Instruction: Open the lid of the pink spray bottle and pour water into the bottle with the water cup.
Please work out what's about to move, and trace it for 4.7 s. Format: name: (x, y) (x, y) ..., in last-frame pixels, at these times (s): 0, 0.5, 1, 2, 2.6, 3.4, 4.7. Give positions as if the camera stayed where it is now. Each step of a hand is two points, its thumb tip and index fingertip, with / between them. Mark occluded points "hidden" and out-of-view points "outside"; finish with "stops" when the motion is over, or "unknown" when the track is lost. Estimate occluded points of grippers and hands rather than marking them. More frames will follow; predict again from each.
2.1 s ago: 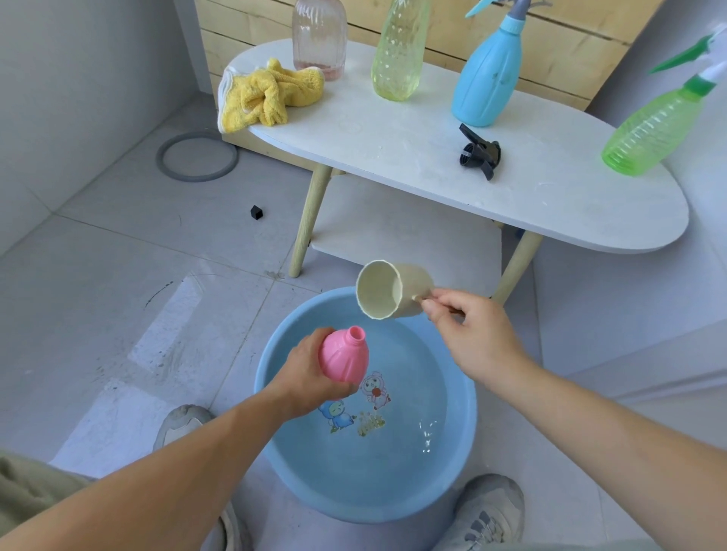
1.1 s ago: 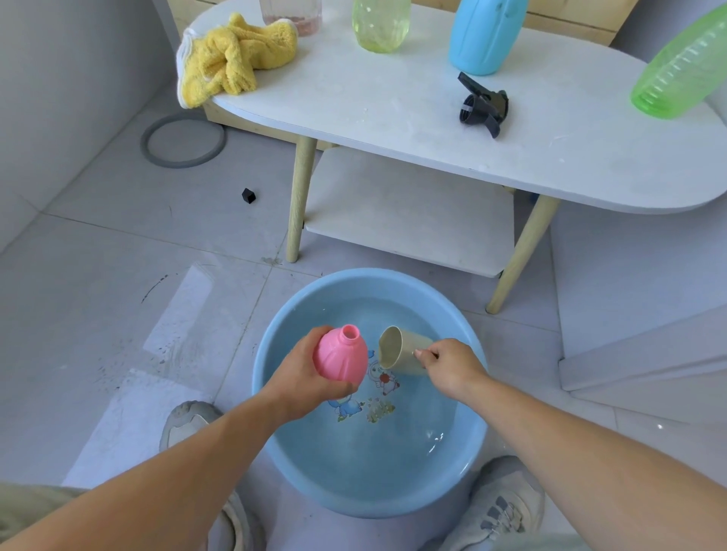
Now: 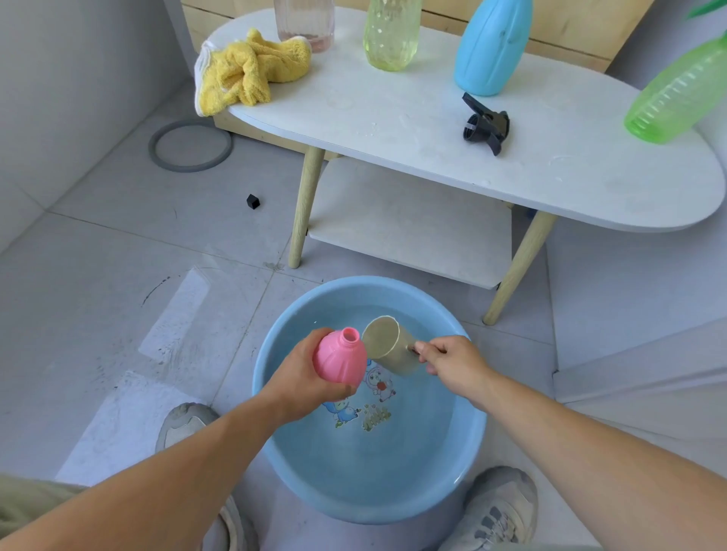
cream cup with metal handle: (391, 344) (400, 306) (397, 293) (391, 294) (390, 290) (385, 287) (373, 285)
right hand: (417, 344)/(420, 366) (445, 309)/(445, 331) (445, 305)/(439, 314) (437, 309)/(430, 313) (435, 308)/(436, 320) (431, 310)/(431, 322) (417, 320)/(426, 328)

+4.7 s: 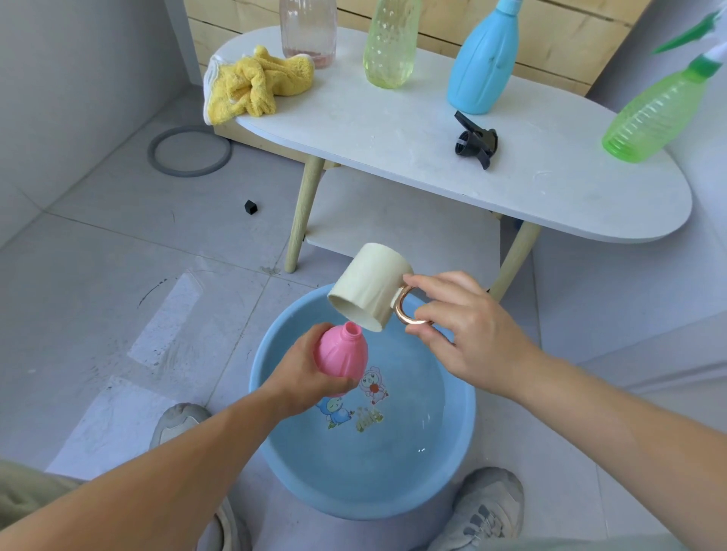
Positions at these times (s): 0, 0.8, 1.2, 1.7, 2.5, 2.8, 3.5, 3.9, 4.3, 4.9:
cream cup with metal handle: (370, 286) (400, 357) (401, 361) (393, 364) (387, 301) (380, 298) (377, 297) (375, 294) (375, 297) (419, 316)
right hand: (411, 319)/(420, 327) (416, 352)/(432, 369) (416, 356)/(429, 377) (410, 357)/(429, 376) (430, 301)/(424, 307) (420, 300)/(415, 306) (415, 308)/(415, 315) (414, 307)/(419, 317) (414, 304)/(412, 311) (433, 329)/(436, 335)

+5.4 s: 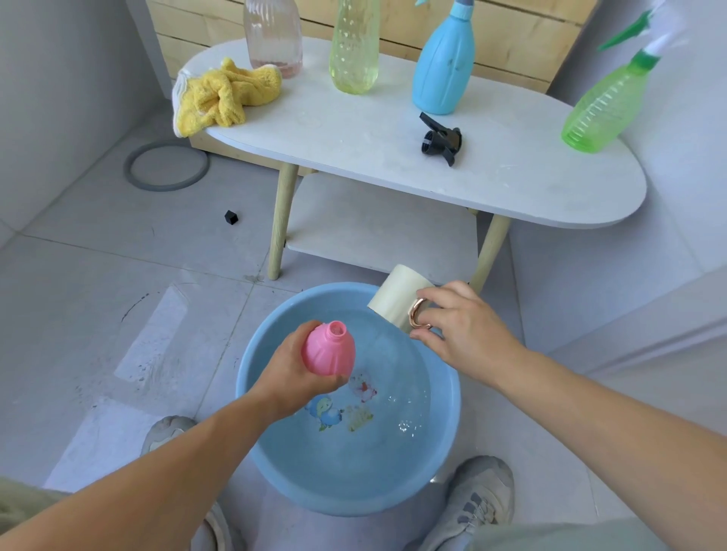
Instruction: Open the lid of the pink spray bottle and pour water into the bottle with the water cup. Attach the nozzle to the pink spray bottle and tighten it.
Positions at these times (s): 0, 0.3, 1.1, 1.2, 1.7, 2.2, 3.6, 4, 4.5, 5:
pink spray bottle: (329, 351) (333, 349) (386, 260) (409, 229) (477, 127) (471, 135) (384, 112) (383, 110) (388, 108) (400, 107)
cream cup with metal handle: (400, 298) (399, 297) (474, 221) (502, 186) (596, 132) (575, 142) (584, 62) stops
black spray nozzle: (442, 140) (442, 140) (442, 140) (442, 140) hidden hidden (436, 131) (465, 90) outside outside
left hand: (347, 382)/(330, 329) (352, 381)/(337, 325) (409, 294)/(393, 224) (433, 263)/(414, 190) (507, 154)/(483, 94) (492, 158)/(475, 102) (408, 130)/(385, 78) (409, 124)/(384, 74) (415, 119)/(387, 69) (427, 117)/(401, 69)
right hand: (415, 339)/(425, 334) (415, 340)/(428, 333) (537, 201)/(519, 236) (566, 174)/(550, 208) (655, 136)/(652, 161) (620, 141)/(603, 158) (416, 130)/(423, 131) (442, 95)/(448, 100) outside outside

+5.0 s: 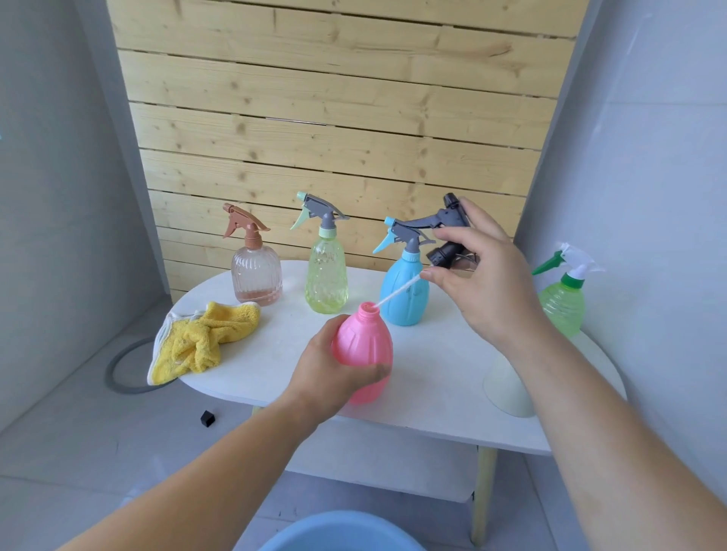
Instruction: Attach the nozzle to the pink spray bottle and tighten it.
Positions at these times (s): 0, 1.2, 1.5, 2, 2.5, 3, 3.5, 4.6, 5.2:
pink spray bottle: (363, 353) (372, 345) (370, 345) (373, 343) (375, 343) (378, 343) stops
black spray nozzle: (449, 227) (363, 274) (362, 271) (364, 271) (368, 272) (372, 272) stops
left hand: (389, 364)/(362, 318) (399, 353)/(363, 309) (382, 359)/(368, 314) (392, 358)/(348, 301) (388, 366)/(365, 310) (392, 357)/(352, 298) (399, 362)/(361, 307) (389, 366)/(379, 314) (397, 365)/(373, 318)
right hand: (425, 274)/(430, 236) (384, 300)/(366, 259) (384, 300)/(368, 269) (384, 298)/(369, 270) (383, 301)/(369, 285) (388, 302)/(375, 286) (391, 303)/(378, 285) (390, 303)/(383, 285) (385, 304)/(379, 284)

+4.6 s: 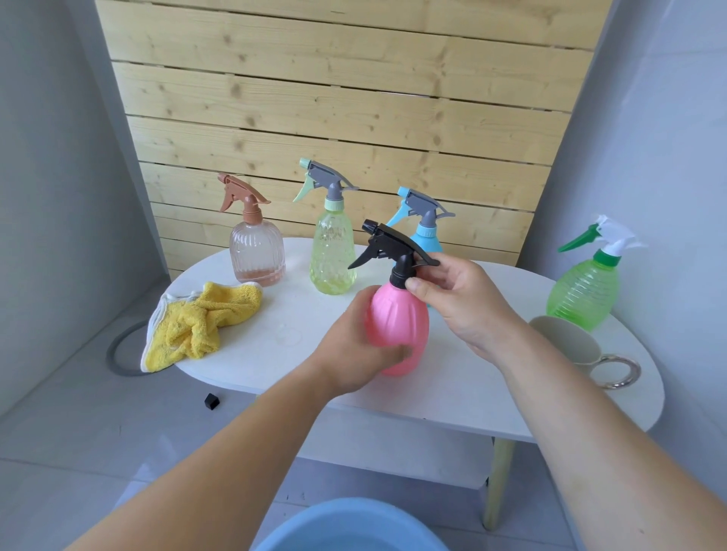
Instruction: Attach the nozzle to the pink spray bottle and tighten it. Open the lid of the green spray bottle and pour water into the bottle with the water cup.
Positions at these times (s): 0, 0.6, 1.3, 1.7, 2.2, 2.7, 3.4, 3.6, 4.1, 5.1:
pink spray bottle: (399, 327) (395, 326) (397, 328) (425, 316) (517, 270) (518, 276) stops
black spray nozzle: (394, 248) (391, 248) (396, 247) (433, 235) (525, 191) (523, 212) stops
green ribbed spray bottle: (583, 293) (583, 293) (583, 293) (583, 293) (583, 293) (583, 293) (583, 293) (583, 293) (582, 297) (504, 349)
white spray nozzle with green trigger: (610, 236) (610, 236) (610, 236) (610, 236) (610, 236) (610, 236) (610, 236) (610, 236) (608, 237) (586, 230)
left hand: (405, 352)/(393, 295) (414, 351)/(386, 300) (393, 356)/(386, 300) (425, 344)/(409, 286) (518, 291)/(488, 245) (521, 294)/(492, 255) (521, 295)/(485, 257) (520, 294)/(477, 257) (535, 289)/(521, 293) (550, 391)/(491, 302)
right hand: (408, 283)/(399, 262) (400, 284)/(394, 262) (411, 291)/(413, 289) (442, 292)/(437, 290) (539, 249)/(514, 253) (533, 263)/(513, 258) (528, 267)/(512, 265) (537, 260)/(529, 273) (594, 254)/(611, 259) (538, 269)/(534, 284)

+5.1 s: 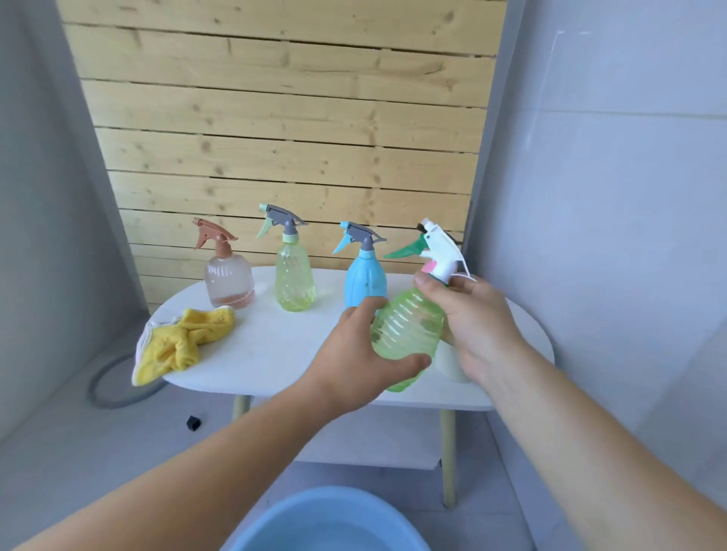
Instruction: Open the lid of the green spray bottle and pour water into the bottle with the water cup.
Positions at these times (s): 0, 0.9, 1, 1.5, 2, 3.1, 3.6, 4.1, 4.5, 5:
cream cup with metal handle: (449, 361) (449, 361) (449, 361) (449, 361) hidden hidden (462, 347) (446, 328) (367, 449) outside
green ribbed spray bottle: (407, 335) (337, 436) (338, 439) (335, 440) (302, 424) (335, 434) (385, 441) (362, 447) (288, 531) outside
white spray nozzle with green trigger: (438, 249) (367, 340) (373, 342) (373, 348) (428, 304) (375, 353) stops
left hand: (427, 357)/(393, 302) (351, 441)/(347, 397) (352, 443)/(350, 397) (348, 446)/(347, 391) (323, 424)/(309, 390) (355, 437)/(342, 398) (401, 447)/(394, 409) (379, 468)/(370, 414) outside/(298, 490) outside
right hand: (413, 277)/(418, 287) (357, 365)/(354, 356) (356, 366)/(359, 361) (362, 368)/(364, 343) (408, 319)/(419, 313) (426, 307)/(427, 314) (499, 342)/(499, 333) (476, 349)/(474, 371) (412, 461)/(404, 490) outside

